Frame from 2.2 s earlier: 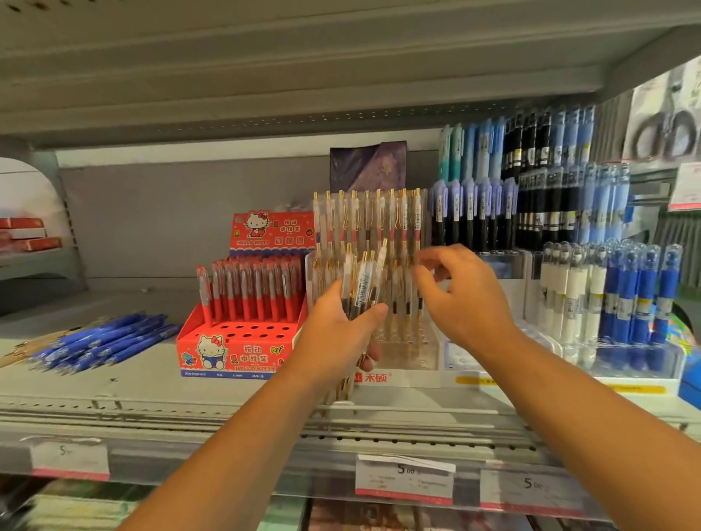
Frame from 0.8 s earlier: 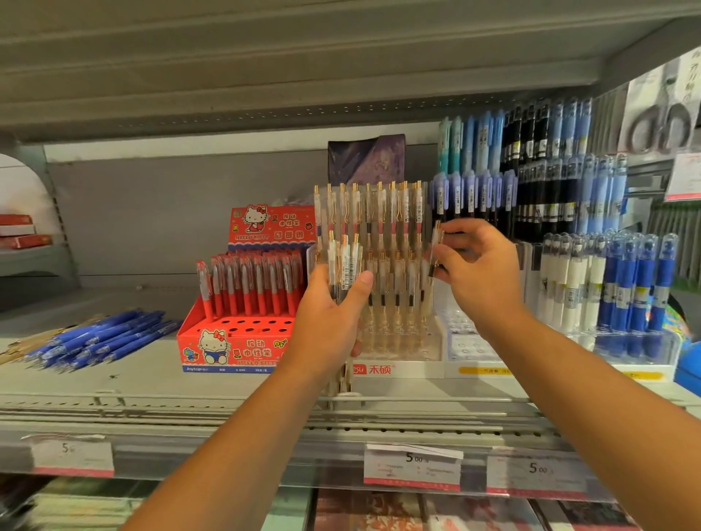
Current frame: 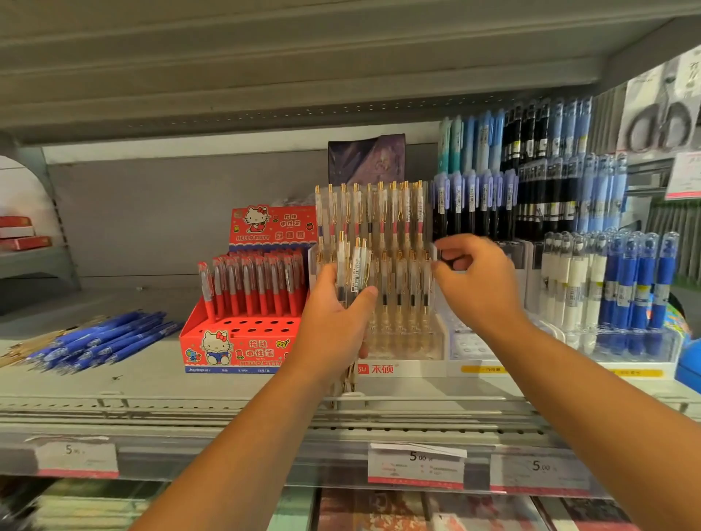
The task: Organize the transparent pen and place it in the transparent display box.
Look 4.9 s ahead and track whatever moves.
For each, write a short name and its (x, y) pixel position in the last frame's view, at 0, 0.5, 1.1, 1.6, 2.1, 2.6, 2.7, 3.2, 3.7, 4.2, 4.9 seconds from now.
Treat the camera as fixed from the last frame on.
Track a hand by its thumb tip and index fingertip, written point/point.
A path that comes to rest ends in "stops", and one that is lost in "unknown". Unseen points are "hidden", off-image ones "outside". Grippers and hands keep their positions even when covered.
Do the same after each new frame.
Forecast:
bunch of transparent pens: (350, 296) (351, 298) (246, 295) (252, 300) (254, 305) (257, 307) (259, 306) (251, 299) (254, 303) (257, 304) (265, 305)
transparent pen: hidden (368, 280) (349, 260) (316, 282) (314, 305) hidden hidden hidden hidden hidden hidden
transparent pen: hidden hidden hidden hidden hidden (275, 324) (279, 323) (323, 280) (336, 284) (330, 304) hidden
left hand: (374, 284)/(372, 264) (378, 278)/(376, 257) (265, 278)/(264, 264) (275, 272)/(274, 261) (272, 275)/(270, 265) (282, 279)/(283, 270) (285, 279)/(286, 271) (272, 274)/(273, 271) (272, 275)/(273, 280) (269, 285)/(274, 284) (298, 292)/(293, 277)
right hand: (436, 259)/(433, 242) (369, 258)/(358, 257) (359, 231)/(371, 210) (316, 260)/(317, 244) (314, 281)/(322, 256) (293, 287)/(281, 282) (295, 287)/(287, 282) (331, 238)/(337, 226) (336, 251)/(344, 239) (319, 275)/(336, 262) (291, 284)/(297, 273)

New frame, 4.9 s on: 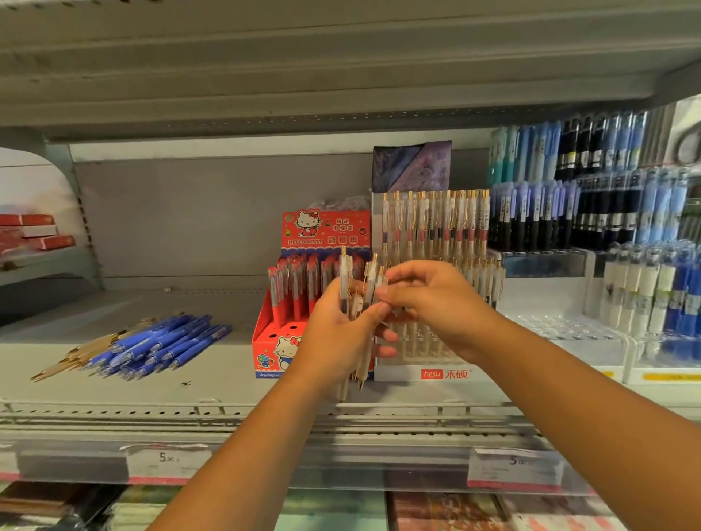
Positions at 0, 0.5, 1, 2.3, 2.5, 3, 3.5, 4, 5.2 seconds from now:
bunch of transparent pens: (354, 312) (340, 307) (343, 305) (354, 309) (356, 311) (352, 304) (361, 307) (362, 313) hidden
transparent pen: (371, 323) (419, 274) (420, 289) hidden hidden hidden hidden hidden hidden
transparent pen: hidden hidden hidden (388, 294) (413, 279) (440, 286) (430, 308) hidden hidden
transparent pen: hidden hidden hidden hidden hidden hidden hidden (369, 310) (454, 280)
left hand: (386, 300)/(382, 285) (354, 282)/(360, 282) (353, 303)/(356, 294) (376, 292)/(383, 285) (372, 287)/(374, 288) (367, 283)/(379, 288) (370, 297)/(376, 294) (374, 295)/(378, 285) (383, 305)/(377, 294)
right hand: (376, 292)/(379, 281) (435, 243)/(440, 227) (424, 265)/(423, 250) (395, 264)/(399, 255) (421, 242)/(435, 222) (438, 258)/(452, 246) (425, 273)/(432, 275) (375, 290)/(378, 282) (463, 242)/(463, 231)

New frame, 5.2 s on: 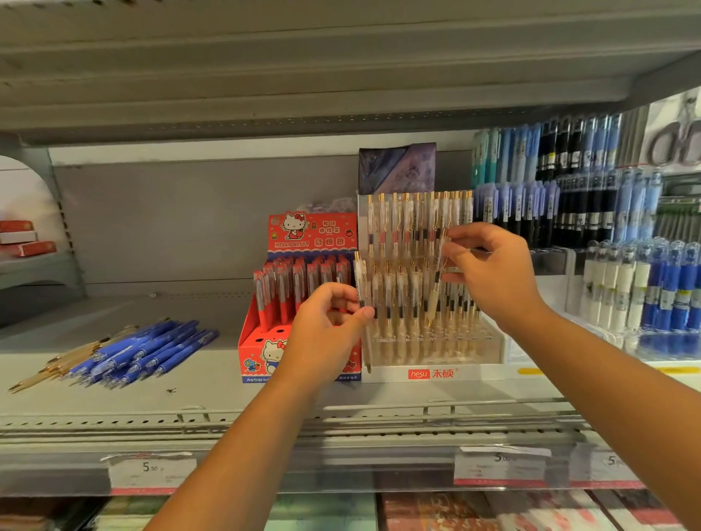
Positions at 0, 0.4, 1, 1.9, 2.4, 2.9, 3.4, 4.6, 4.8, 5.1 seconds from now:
bunch of transparent pens: (61, 362) (61, 362) (61, 362) (61, 362) (61, 362) (61, 362) hidden (109, 359) stops
transparent pen: (438, 280) (432, 300) (431, 306) hidden hidden hidden hidden hidden hidden hidden
transparent pen: (363, 312) (365, 313) (373, 311) (453, 286) (444, 302) hidden hidden hidden hidden hidden
left hand: (368, 307)/(362, 295) (371, 309)/(364, 296) (380, 309)/(374, 295) (422, 314)/(425, 249) (421, 314)/(426, 250) (346, 305)/(341, 271) (76, 364)/(81, 338) (112, 345)/(107, 354) (114, 343)/(94, 355) (129, 342)/(107, 351)
right hand: (446, 243)/(446, 232) (429, 269)/(429, 260) (436, 268)/(435, 255) (457, 258)/(462, 235) (439, 289)/(443, 274) (370, 297)/(359, 271) (144, 337)/(146, 321) (112, 337)/(112, 346) (116, 340)/(115, 348) (119, 339)/(120, 347)

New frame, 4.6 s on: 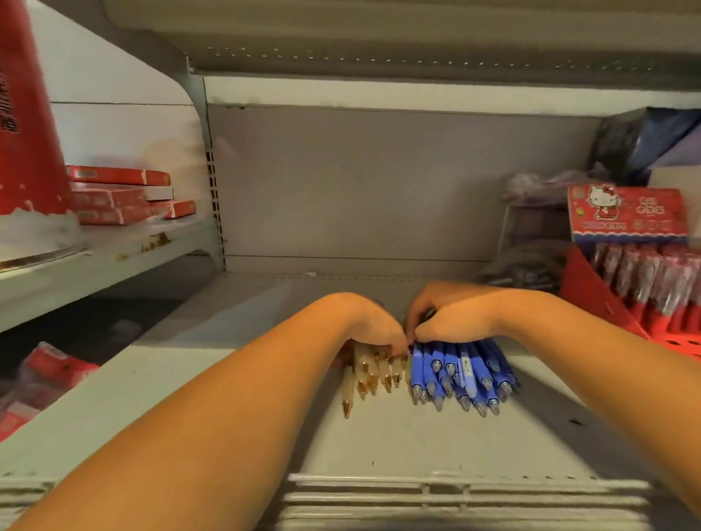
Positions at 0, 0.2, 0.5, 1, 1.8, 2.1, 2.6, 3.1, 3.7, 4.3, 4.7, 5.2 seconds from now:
bunch of transparent pens: (370, 361) (368, 365) (371, 365) (364, 361) (354, 347) (353, 344) (336, 333) (380, 265) outside outside outside outside
transparent pen: hidden hidden hidden hidden hidden hidden (405, 302) (463, 238) outside outside outside outside
left hand: (395, 346)/(386, 357) (394, 343)/(379, 359) (410, 342)/(389, 353) (402, 350)/(386, 359) (369, 347)/(352, 330) (369, 339)/(367, 338) (357, 315)/(358, 307) (393, 256)/(401, 228) outside outside outside outside
right hand: (410, 337)/(408, 348) (412, 341)/(410, 351) (412, 340)/(414, 350) (407, 341)/(392, 342) (398, 345)/(408, 341) (401, 337)/(402, 335) (406, 278)/(400, 277) (464, 227)/(476, 198) outside outside outside outside

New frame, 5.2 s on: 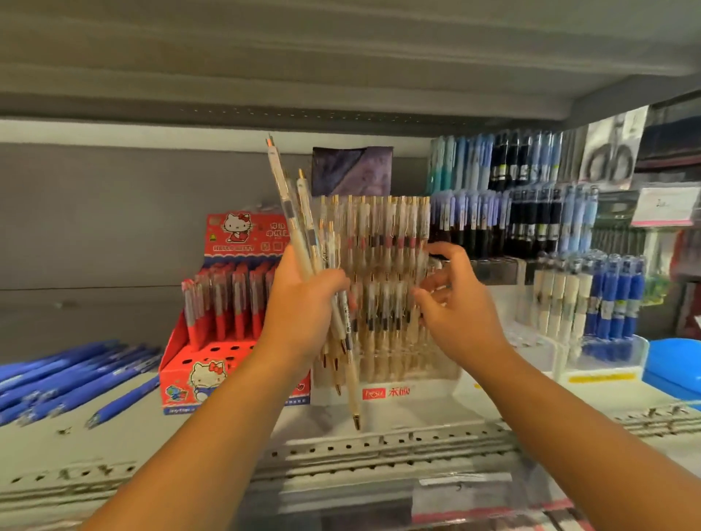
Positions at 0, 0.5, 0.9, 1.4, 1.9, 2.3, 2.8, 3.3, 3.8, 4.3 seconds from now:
bunch of transparent pens: (326, 290) (337, 308) (339, 303) (336, 297) (339, 298) (340, 298) (342, 301) (345, 302) (348, 304) (350, 308)
transparent pen: (418, 293) (412, 316) (411, 313) (418, 317) hidden hidden hidden hidden hidden hidden
transparent pen: hidden hidden hidden hidden hidden (361, 368) (388, 356) (443, 289) (431, 309) (428, 318)
left hand: (346, 276)/(343, 240) (355, 306)/(353, 260) (361, 293)/(352, 249) (349, 289)/(347, 248) (355, 300)/(360, 263) (360, 304)/(366, 263) (359, 303)/(362, 267) (367, 305)/(370, 269) (370, 309)/(378, 275) (372, 312)/(375, 276)
right hand: (412, 284)/(424, 246) (409, 309)/(412, 271) (404, 312)/(410, 268) (406, 322)/(420, 273) (376, 317)/(377, 293) (356, 346)/(358, 284) (376, 330)/(378, 293) (442, 264)/(457, 240) (426, 283)/(433, 278) (420, 258)/(422, 246)

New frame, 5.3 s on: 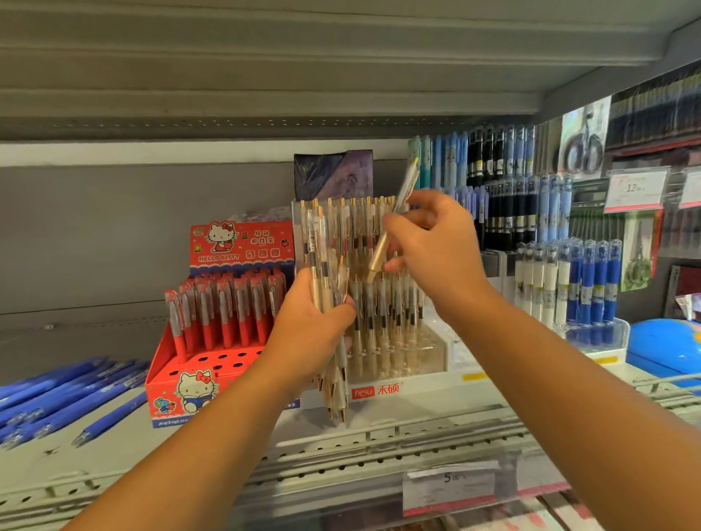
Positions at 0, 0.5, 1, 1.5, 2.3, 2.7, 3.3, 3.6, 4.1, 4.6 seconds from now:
bunch of transparent pens: (329, 312) (331, 312) (329, 310) (325, 312) (275, 318) (262, 316) (265, 319) (266, 320) (273, 324) (284, 325)
transparent pen: (393, 219) (432, 277) (427, 310) hidden hidden hidden hidden hidden hidden hidden
transparent pen: hidden hidden hidden hidden (299, 320) (315, 303) (316, 311) (311, 331) (315, 337) hidden
left hand: (352, 300)/(349, 274) (353, 298)/(350, 273) (352, 300)/(351, 277) (351, 300)/(352, 268) (297, 315)/(304, 269) (273, 306)/(276, 272) (280, 304)/(285, 275) (285, 305)/(284, 274) (298, 315)/(303, 282) (310, 319)/(318, 268)
right hand: (386, 216)/(401, 196) (426, 280)/(441, 233) (425, 299)/(427, 278) (410, 287)/(412, 260) (304, 287)/(308, 276) (335, 264)/(343, 238) (321, 275)/(316, 249) (307, 301)/(305, 271) (310, 281)/(309, 265) (304, 278)/(302, 272)

